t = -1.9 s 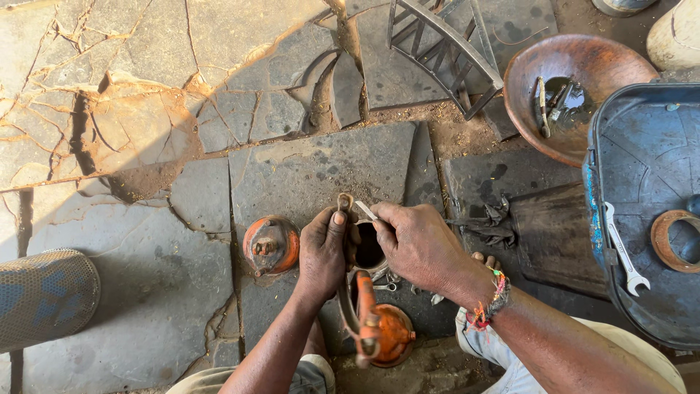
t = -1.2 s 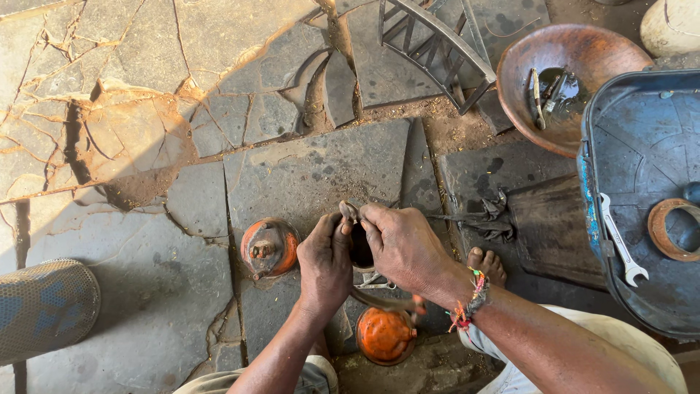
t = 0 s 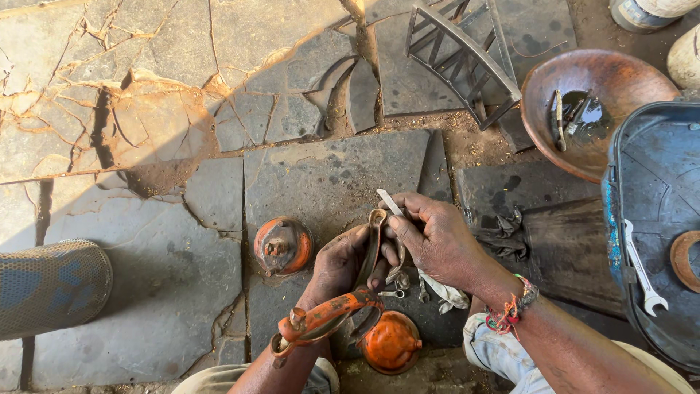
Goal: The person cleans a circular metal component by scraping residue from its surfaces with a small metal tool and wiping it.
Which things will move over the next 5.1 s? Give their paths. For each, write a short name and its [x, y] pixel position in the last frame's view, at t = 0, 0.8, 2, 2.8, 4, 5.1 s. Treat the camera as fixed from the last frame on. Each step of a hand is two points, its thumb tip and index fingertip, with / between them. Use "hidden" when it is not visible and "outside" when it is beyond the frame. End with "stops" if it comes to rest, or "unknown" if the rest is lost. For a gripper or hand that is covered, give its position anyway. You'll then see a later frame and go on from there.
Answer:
orange hinged metal ring clamp: [355, 290] [373, 286] [384, 259] [361, 259] [379, 240] [410, 315]
small flat metal scraper blade: [390, 204] [382, 226] [412, 200] [379, 254] [415, 230] [473, 282]
left hand: [359, 226]/[390, 237] [368, 228]/[384, 236] [387, 237]/[391, 220] [340, 222]/[348, 215] [347, 233]/[356, 218] [420, 291]/[429, 271]
right hand: [392, 220]/[383, 211] [400, 233]/[381, 213] [417, 211]/[413, 208] [362, 278]/[366, 259] [399, 256]/[400, 237] [442, 345]/[427, 304]

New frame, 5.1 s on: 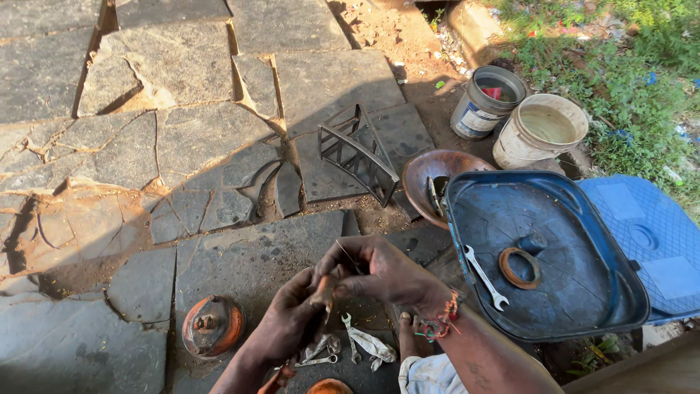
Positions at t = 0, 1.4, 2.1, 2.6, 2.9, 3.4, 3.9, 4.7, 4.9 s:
orange hinged metal ring clamp: [319, 301] [294, 276] [285, 294] [289, 300] [304, 303] [305, 302] [303, 300] [308, 302] [297, 250]
small flat metal scraper blade: [350, 256] [330, 214] [312, 228] [313, 228] [311, 229] [315, 223] [310, 235] [323, 231] [326, 230]
left hand: [328, 291]/[335, 281] [279, 250]/[298, 271] [265, 248]/[279, 251] [278, 253]/[289, 259] [287, 261]/[302, 273] [289, 262]/[305, 280] [285, 263]/[300, 281] [302, 271]/[310, 285] [289, 261]/[295, 273]
right hand: [335, 297]/[326, 279] [326, 215]/[316, 220] [314, 233]/[302, 220] [312, 235]/[303, 222] [310, 235]/[303, 227] [315, 232]/[307, 219] [312, 244]/[304, 227] [325, 252]/[319, 247] [330, 238]/[321, 232]

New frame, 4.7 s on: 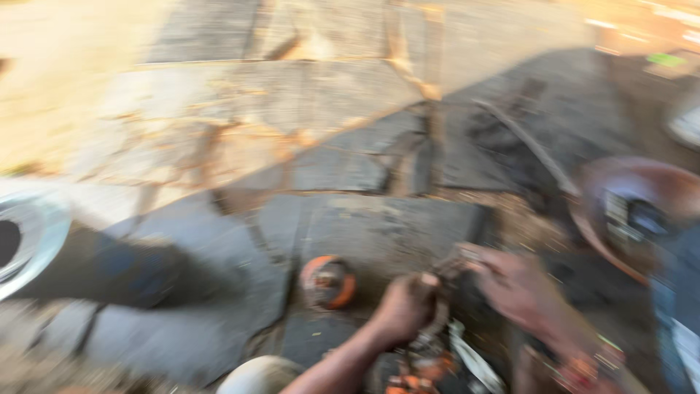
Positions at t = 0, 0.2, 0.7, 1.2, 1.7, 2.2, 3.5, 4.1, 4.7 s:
orange hinged metal ring clamp: [435, 312] [440, 252] [448, 256] [416, 262] [426, 263] [437, 274] [434, 284] [431, 278] [411, 323]
small flat metal scraper blade: [473, 235] [474, 233] [477, 236] [466, 249] [452, 265] [451, 266] [444, 267] [440, 263] [436, 263]
left hand: [439, 277]/[441, 292] [428, 261]/[429, 274] [438, 265]/[444, 289] [422, 263]/[413, 255] [439, 271]/[425, 270] [442, 279]/[425, 281] [433, 273]/[434, 264] [426, 271]/[424, 259] [412, 259]/[422, 273]
right hand: [475, 268]/[468, 258] [476, 244]/[467, 232] [478, 241]/[468, 230] [441, 272]/[423, 254] [463, 262]/[452, 256] [453, 267]/[441, 258] [448, 272]/[441, 267] [444, 268]/[443, 265] [447, 267]/[444, 257]

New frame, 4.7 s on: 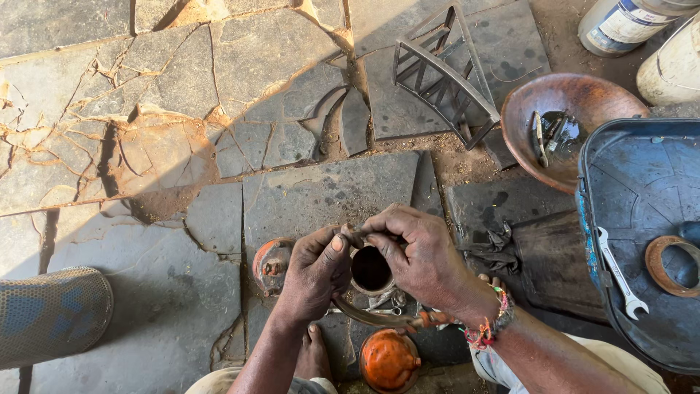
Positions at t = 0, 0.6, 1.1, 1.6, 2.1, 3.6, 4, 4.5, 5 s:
orange hinged metal ring clamp: [355, 301] [375, 278] [371, 273] [372, 287] [372, 295] [351, 240] [354, 240] [355, 236] [344, 250]
small flat metal scraper blade: [362, 235] [376, 236] [372, 223] [392, 211] [409, 201] hidden hidden hidden [450, 185]
left hand: [340, 238]/[356, 247] [367, 242]/[368, 245] [355, 233]/[360, 248] [369, 241]/[371, 256] [351, 239]/[362, 253] [313, 222]/[330, 220] [322, 219]/[341, 216] [350, 234]/[366, 236] [337, 243]/[331, 223]
right hand: [373, 236]/[368, 227] [374, 230]/[378, 228] [381, 226]/[384, 225] [385, 240]/[386, 234] [408, 205]/[411, 199] [375, 267]/[377, 257] [382, 266]/[390, 265] [390, 236]/[383, 225] [452, 198]/[447, 171]

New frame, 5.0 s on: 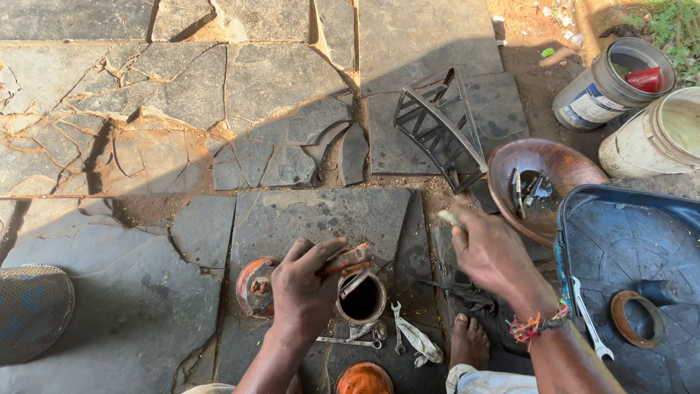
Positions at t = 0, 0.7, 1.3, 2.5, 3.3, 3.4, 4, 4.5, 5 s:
orange hinged metal ring clamp: [348, 265] [339, 275] [318, 254] [320, 264] [340, 279] [344, 285] [363, 316] [378, 320] [384, 320]
small flat metal scraper blade: [447, 217] [416, 228] hidden [401, 279] [378, 285] [377, 294] [409, 236] [404, 229] [403, 232]
left hand: [342, 258]/[338, 238] [345, 259]/[340, 260] [298, 230]/[291, 221] [297, 223]/[298, 215] [317, 219]/[316, 205] [315, 216]/[321, 212] [337, 234]/[353, 235] [374, 255]/[388, 263] [376, 261]/[388, 267]
right hand: [449, 228]/[445, 204] [420, 240]/[420, 235] [487, 193]/[480, 192] [433, 242]/[422, 249] [360, 310]/[372, 312] [356, 313]/[372, 318] [411, 247]/[400, 243] [415, 235]/[414, 228] [408, 238]/[415, 241]

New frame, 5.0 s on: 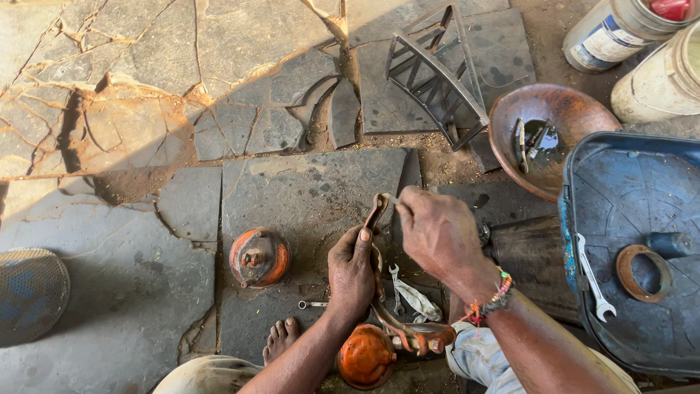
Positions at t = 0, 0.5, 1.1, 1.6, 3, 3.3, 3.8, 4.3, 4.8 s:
small flat metal scraper blade: [394, 200] [387, 220] [399, 202] [388, 212] [384, 211] [382, 210] [382, 200] [381, 211] [388, 186]
left hand: [367, 231]/[381, 236] [374, 246]/[389, 256] [366, 231]/[388, 243] [367, 231]/[386, 241] [364, 236]/[373, 243] [363, 231]/[380, 245] [350, 223]/[370, 229] [355, 228]/[365, 228] [373, 237]/[397, 252]
right hand: [398, 206]/[407, 209] [392, 223]/[404, 225] [409, 211]/[405, 203] [396, 220]/[402, 218] [387, 219]/[397, 225] [386, 215]/[391, 221] [387, 215]/[380, 203] [383, 215]/[382, 220] [402, 198]/[400, 191]

